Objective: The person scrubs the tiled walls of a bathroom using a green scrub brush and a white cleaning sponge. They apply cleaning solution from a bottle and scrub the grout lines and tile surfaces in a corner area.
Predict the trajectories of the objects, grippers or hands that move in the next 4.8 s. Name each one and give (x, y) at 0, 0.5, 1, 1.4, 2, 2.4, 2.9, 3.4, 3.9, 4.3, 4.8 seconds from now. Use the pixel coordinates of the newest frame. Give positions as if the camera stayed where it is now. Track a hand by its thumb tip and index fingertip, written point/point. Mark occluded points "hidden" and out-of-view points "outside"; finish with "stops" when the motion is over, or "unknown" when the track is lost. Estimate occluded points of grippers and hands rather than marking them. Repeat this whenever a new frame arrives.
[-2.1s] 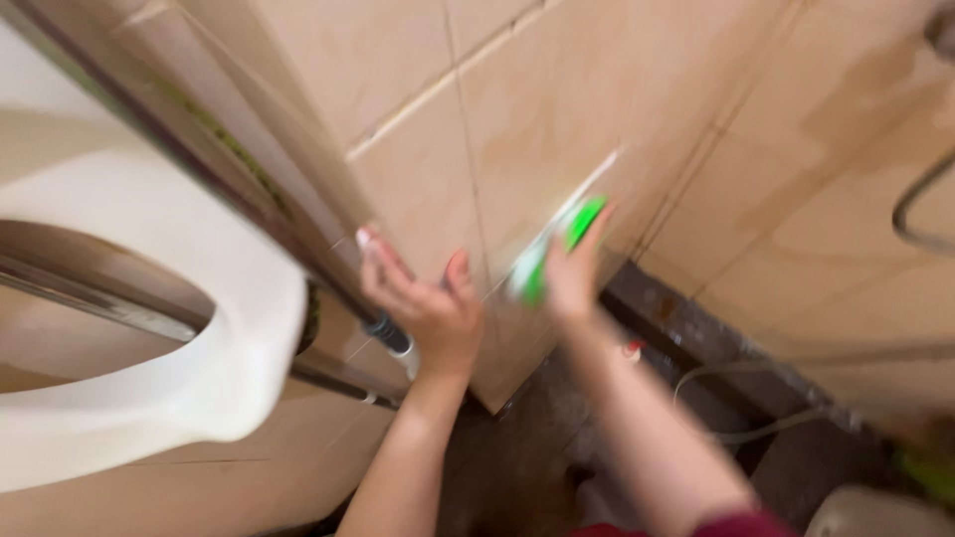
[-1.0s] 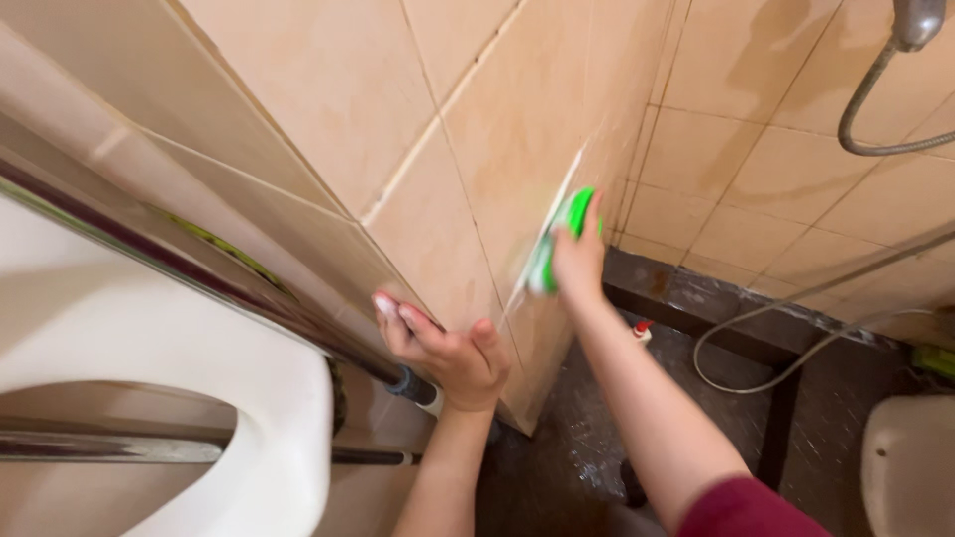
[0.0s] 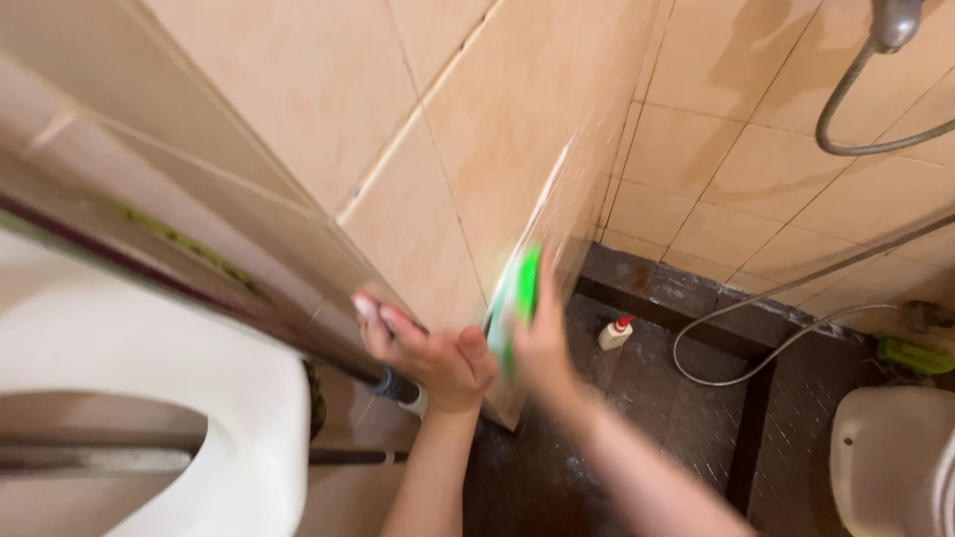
green scrub brush with white bristles: (519, 303) (530, 262) (500, 370) (519, 302) (516, 324) (509, 351) (535, 264) (532, 263) (506, 337) (517, 312) (561, 214)
left hand: (469, 326)/(385, 302) (465, 331)/(381, 306) (463, 333)/(377, 308) (469, 339)/(385, 311) (475, 332)/(390, 303) (473, 335)/(388, 306) (473, 333)/(389, 307) (474, 327)/(389, 300) (467, 327)/(377, 302) (468, 328)/(380, 309) (471, 324)/(382, 333)
right hand: (513, 307)/(556, 246) (530, 260)/(568, 217) (491, 334)/(530, 278) (509, 308)/(547, 250) (501, 319)/(548, 268) (504, 318)/(543, 263) (532, 260)/(565, 216) (525, 271)/(562, 228) (498, 313)/(537, 264) (511, 309)/(549, 262) (554, 217)/(588, 167)

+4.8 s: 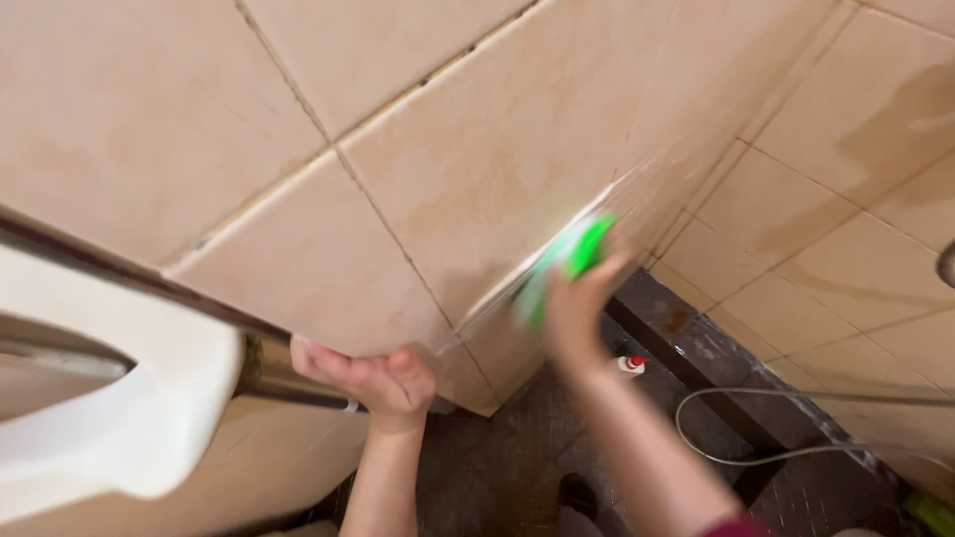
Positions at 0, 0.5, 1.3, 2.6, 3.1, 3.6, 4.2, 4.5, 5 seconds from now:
green scrub brush with white bristles: (567, 264) (562, 254) (534, 279) (461, 349) (447, 354) (493, 321) (498, 299) (495, 341) (483, 336)
left hand: (404, 358)/(308, 340) (425, 372)/(328, 341) (446, 362)/(369, 353) (418, 385)/(366, 342) (401, 405)/(366, 352) (380, 412)/(376, 340) (352, 446)/(388, 378) (369, 441)/(399, 380) (388, 430)/(406, 379)
right hand: (558, 265)/(615, 225) (532, 274)/(544, 238) (515, 291)/(538, 252) (463, 375)/(452, 354) (466, 337)/(482, 302) (476, 340)/(497, 300) (471, 330)/(529, 296) (479, 351)/(537, 315) (461, 358)/(520, 330)

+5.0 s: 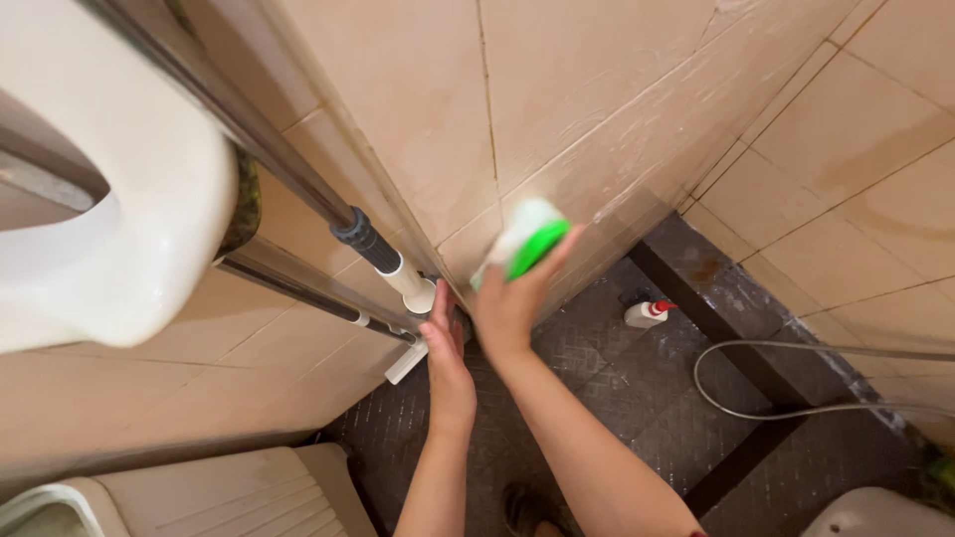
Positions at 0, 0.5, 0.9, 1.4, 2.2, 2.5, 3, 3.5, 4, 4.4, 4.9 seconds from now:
green scrub brush with white bristles: (527, 246) (505, 302) (534, 300) (507, 303) (597, 252) (596, 260) (556, 308) (586, 275) (654, 216) (651, 228) (542, 315)
left hand: (419, 325)/(439, 283) (421, 332)/(434, 294) (419, 335)/(436, 299) (423, 339)/(437, 304) (466, 338)/(458, 319) (467, 340)/(463, 323) (471, 334)/(472, 316) (472, 332)/(475, 311) (475, 335)/(474, 313) (482, 332)/(478, 310) (474, 328)/(473, 305)
right hand: (500, 268)/(570, 243) (488, 304)/(551, 278) (521, 290)/(582, 271) (496, 306)/(562, 283) (589, 252)/(641, 238) (571, 278)/(624, 255) (540, 309)/(602, 279) (575, 283)/(629, 250) (642, 225)/(700, 204) (636, 233)/(694, 212) (534, 313)/(587, 285)

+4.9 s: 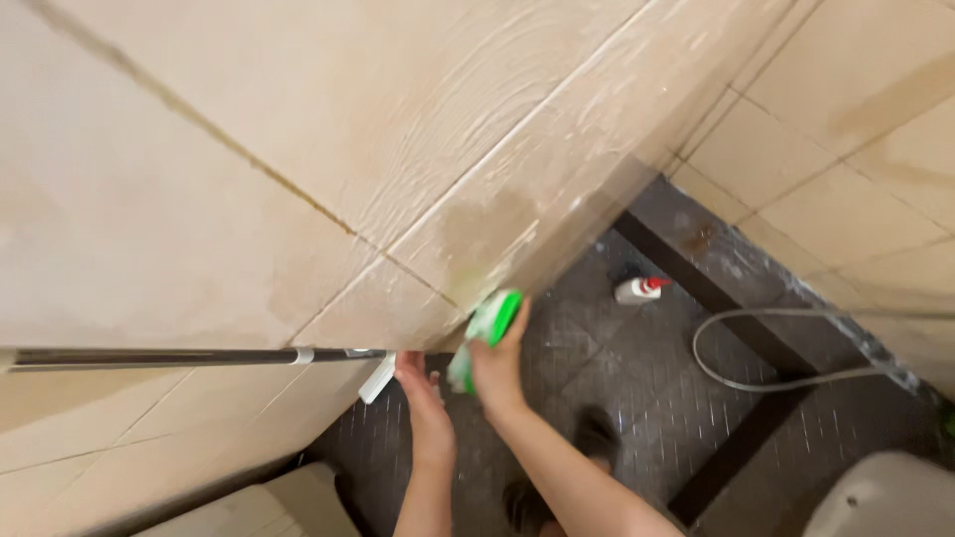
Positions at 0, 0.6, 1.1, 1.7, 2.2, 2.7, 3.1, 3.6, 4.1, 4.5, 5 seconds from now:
green scrub brush with white bristles: (488, 333) (522, 235) (495, 242) (469, 324) (461, 343) (451, 356) (456, 336) (459, 326) (476, 317) (477, 321) (486, 282)
left hand: (394, 369)/(401, 333) (417, 371)/(381, 328) (427, 377)/(394, 327) (425, 366)/(388, 320) (372, 328)/(333, 304) (359, 376)/(356, 334) (370, 383)/(383, 331) (395, 375)/(382, 324) (370, 395)/(385, 321) (397, 408)/(390, 336) (413, 393)/(409, 342)
right hand: (478, 331)/(537, 287) (504, 246)/(551, 221) (474, 258)/(507, 249) (455, 319)/(470, 314) (439, 335)/(465, 322) (426, 357)/(443, 344) (433, 332)/(447, 328) (454, 341)/(444, 333) (451, 314)/(457, 308) (452, 324)/(475, 303) (471, 284)/(513, 267)

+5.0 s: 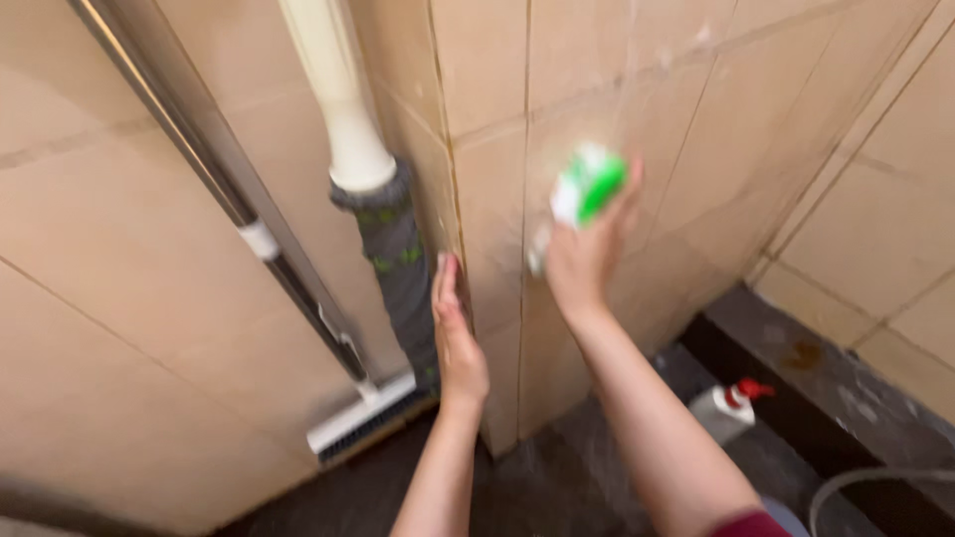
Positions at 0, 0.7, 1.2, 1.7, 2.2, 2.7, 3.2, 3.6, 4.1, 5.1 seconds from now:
green scrub brush with white bristles: (583, 194) (490, 346) (527, 339) (568, 313) (506, 354) (567, 309) (509, 345) (596, 304) (589, 301) (624, 289)
left hand: (440, 308)/(452, 259) (429, 338)/(456, 292) (450, 346)/(457, 304) (439, 352)/(458, 309) (450, 357)/(463, 310) (458, 359)/(455, 314) (488, 353)/(451, 314) (515, 319)/(447, 319) (545, 303)/(441, 334) (549, 297)/(443, 328)
right hand: (560, 198)/(631, 166) (484, 363)/(474, 355) (516, 362)/(541, 312) (551, 330)/(586, 288) (489, 376)/(508, 326) (550, 318)/(590, 281) (505, 339)/(528, 329) (573, 322)/(603, 278) (578, 320)/(587, 279) (619, 298)/(648, 253)

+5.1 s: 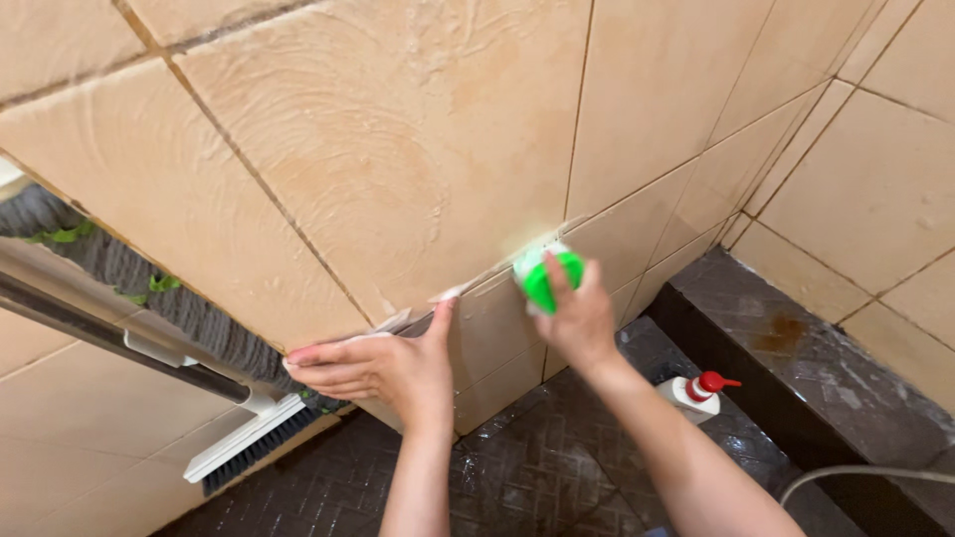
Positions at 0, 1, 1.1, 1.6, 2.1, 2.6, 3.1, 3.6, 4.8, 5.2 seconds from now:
green scrub brush with white bristles: (548, 276) (523, 298) (583, 261) (555, 333) (556, 301) (564, 245) (571, 229) (567, 269) (567, 285) (621, 265)
left hand: (449, 297)/(294, 359) (438, 298)/(291, 350) (443, 304)/(310, 338) (493, 308)/(477, 248) (454, 309)/(479, 250) (450, 314)/(485, 253) (443, 319)/(489, 255) (453, 324)/(497, 268) (490, 307)/(504, 248) (489, 318)/(502, 255)
right hand: (545, 286)/(573, 231) (514, 326)/(525, 267) (566, 280)/(618, 234) (552, 313)/(611, 279) (556, 288)/(588, 247) (562, 236)/(622, 185) (569, 238)/(644, 178) (560, 277)/(637, 227) (556, 305)/(568, 260) (606, 292)/(627, 228)

